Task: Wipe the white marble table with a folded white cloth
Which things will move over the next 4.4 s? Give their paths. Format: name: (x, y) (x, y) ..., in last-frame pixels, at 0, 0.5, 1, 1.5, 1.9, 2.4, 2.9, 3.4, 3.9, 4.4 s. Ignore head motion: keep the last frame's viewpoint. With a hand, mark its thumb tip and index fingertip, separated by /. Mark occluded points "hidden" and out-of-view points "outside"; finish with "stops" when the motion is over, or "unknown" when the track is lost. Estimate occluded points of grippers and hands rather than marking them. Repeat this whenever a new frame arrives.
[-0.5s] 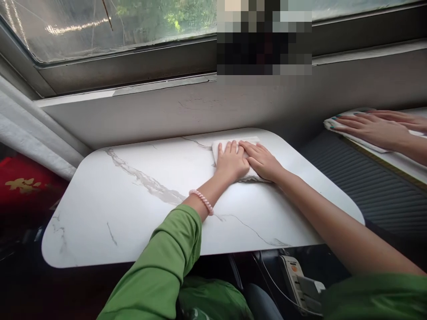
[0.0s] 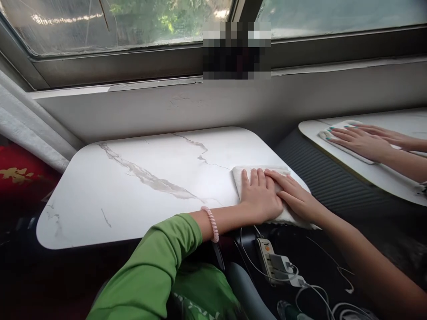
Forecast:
folded white cloth: (272, 196) (274, 176) (245, 139) (245, 139) (270, 174) (247, 190) (217, 139) (215, 140) (224, 174) (225, 194)
left hand: (280, 192)/(269, 173) (289, 175)/(280, 158) (250, 133)/(247, 127) (247, 134)/(245, 126) (274, 167)/(272, 155) (255, 187)/(251, 170) (218, 135)/(219, 127) (217, 136)/(217, 128) (229, 173)/(228, 158) (233, 194)/(230, 173)
right hand: (276, 189)/(263, 171) (283, 173)/(270, 157) (248, 132)/(243, 125) (247, 131)/(241, 125) (274, 167)/(268, 156) (254, 181)/(248, 168) (219, 133)/(217, 127) (218, 134)/(216, 127) (229, 168)/(226, 156) (231, 188)/(224, 167)

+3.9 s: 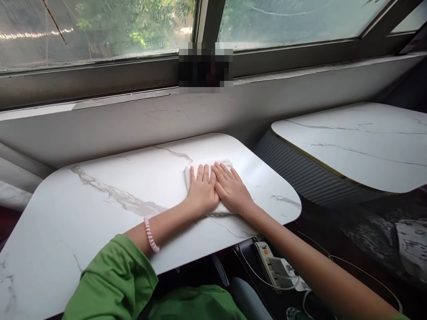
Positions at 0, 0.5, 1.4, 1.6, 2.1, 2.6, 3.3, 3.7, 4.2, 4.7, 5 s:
folded white cloth: (213, 188) (216, 211) (172, 155) (173, 155) (178, 178) (178, 238) (151, 173) (147, 162) (148, 192) (143, 247) (134, 235)
left hand: (218, 187)/(214, 170) (225, 211)/(218, 188) (172, 150)/(172, 142) (172, 150)/(172, 143) (178, 174)/(178, 161) (180, 236)/(180, 208) (146, 166)/(150, 159) (142, 155)/(146, 150) (146, 185)/(146, 174) (141, 239)/(144, 215) (130, 227)/(131, 205)
right hand: (216, 181)/(211, 167) (222, 204)/(211, 181) (173, 147)/(170, 141) (173, 147)/(170, 142) (178, 170)/(177, 158) (181, 228)/(175, 205) (150, 167)/(150, 156) (146, 156)/(146, 148) (148, 185)/(146, 171) (143, 240)/(139, 215) (135, 230)/(129, 208)

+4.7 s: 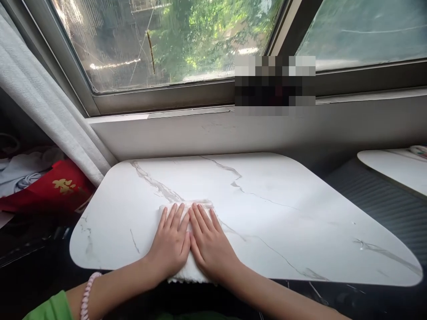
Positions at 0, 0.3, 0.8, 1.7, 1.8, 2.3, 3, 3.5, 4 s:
folded white cloth: (189, 240) (180, 227) (162, 173) (160, 212) (157, 226) (148, 206) (143, 171) (136, 200) (124, 250)
left hand: (189, 232)/(193, 212) (179, 219)/(180, 200) (159, 167)/(160, 159) (157, 204)/(159, 189) (157, 217)/(158, 199) (146, 198)/(149, 185) (141, 165)/(144, 158) (136, 191)/(140, 179) (121, 238)/(128, 216)
right hand: (190, 235)/(187, 210) (182, 223)/(178, 202) (163, 169)/(162, 159) (160, 209)/(160, 191) (158, 225)/(159, 201) (152, 203)/(148, 189) (141, 165)/(144, 158) (135, 196)/(138, 181) (117, 268)/(119, 228)

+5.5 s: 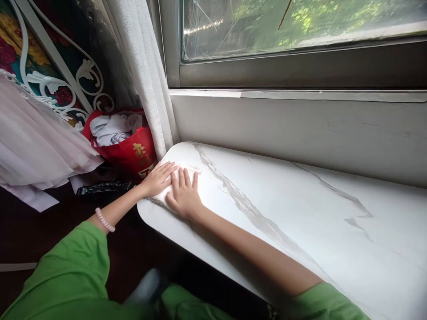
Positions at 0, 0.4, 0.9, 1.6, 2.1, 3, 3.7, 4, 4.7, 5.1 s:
folded white cloth: (171, 189) (168, 218) (184, 163) (193, 153) (193, 201) (223, 162) (228, 166) (235, 200) (264, 225) (277, 171)
left hand: (172, 179)/(178, 168) (166, 206)/(173, 190) (184, 158)/(189, 150) (195, 147)/(197, 140) (195, 191)/(201, 176) (224, 155)/(227, 148) (230, 159)/(232, 151) (238, 190)/(238, 176) (264, 214)/(264, 196) (279, 160)/(283, 154)
right hand: (167, 192)/(173, 173) (160, 223)/(165, 197) (184, 162)/(187, 151) (196, 150)/(199, 140) (195, 198)/(197, 178) (226, 158)/(227, 147) (232, 162)/(232, 150) (241, 197)/(239, 178) (268, 224)/(262, 197) (284, 166)/(283, 153)

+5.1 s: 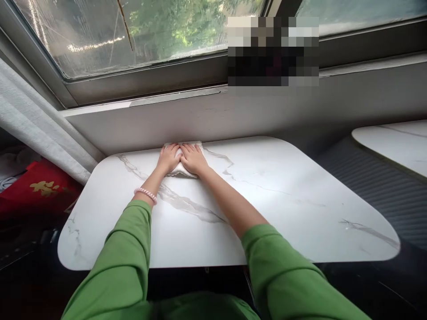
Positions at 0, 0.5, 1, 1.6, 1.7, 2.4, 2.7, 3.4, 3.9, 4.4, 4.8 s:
folded white cloth: (182, 160) (180, 162) (190, 180) (217, 228) (218, 228) (210, 160) (211, 160) (237, 218) (243, 212) (224, 158) (225, 163)
left hand: (179, 152)/(181, 146) (179, 156)/(179, 149) (189, 171)/(189, 161) (223, 218)/(214, 195) (221, 219)/(215, 196) (208, 154)/(205, 144) (209, 154)/(205, 144) (242, 210)/(232, 187) (253, 209)/(242, 185) (225, 153)/(220, 142) (228, 158)/(223, 146)
right hand: (182, 155)/(180, 146) (181, 158)/(178, 149) (191, 175)/(187, 162) (221, 224)/(209, 199) (223, 226)/(211, 201) (212, 153)/(203, 145) (212, 153)/(204, 145) (242, 209)/(232, 187) (250, 204)/(238, 182) (228, 152)/(219, 143) (232, 157)/(224, 148)

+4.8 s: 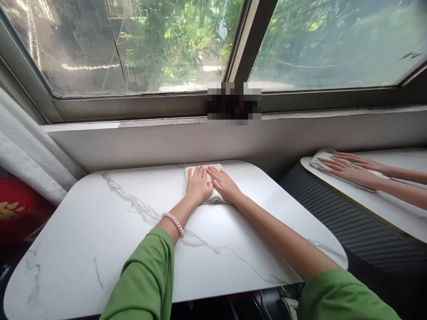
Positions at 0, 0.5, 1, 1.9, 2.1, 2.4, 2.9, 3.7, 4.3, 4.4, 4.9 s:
folded white cloth: (207, 184) (254, 243) (245, 212) (233, 185) (256, 211) (310, 250) (280, 208) (242, 170) (274, 203) (282, 215) (273, 239)
left hand: (210, 180)/(205, 168) (267, 241)/(251, 214) (252, 208)/(242, 189) (236, 181)/(230, 169) (263, 206)/(251, 188) (323, 246)/(299, 218) (289, 204)/(279, 187) (248, 166)/(242, 158) (280, 200)/(272, 185) (292, 216)/(281, 196) (284, 242)/(273, 215)
right hand: (213, 179)/(206, 170) (264, 237)/(253, 216) (252, 205)/(238, 188) (240, 181)/(229, 171) (263, 203)/(249, 189) (317, 241)/(293, 220) (286, 199)/(271, 186) (246, 163)/(237, 157) (279, 196)/(267, 183) (289, 210)/(275, 193) (278, 230)/(264, 209)

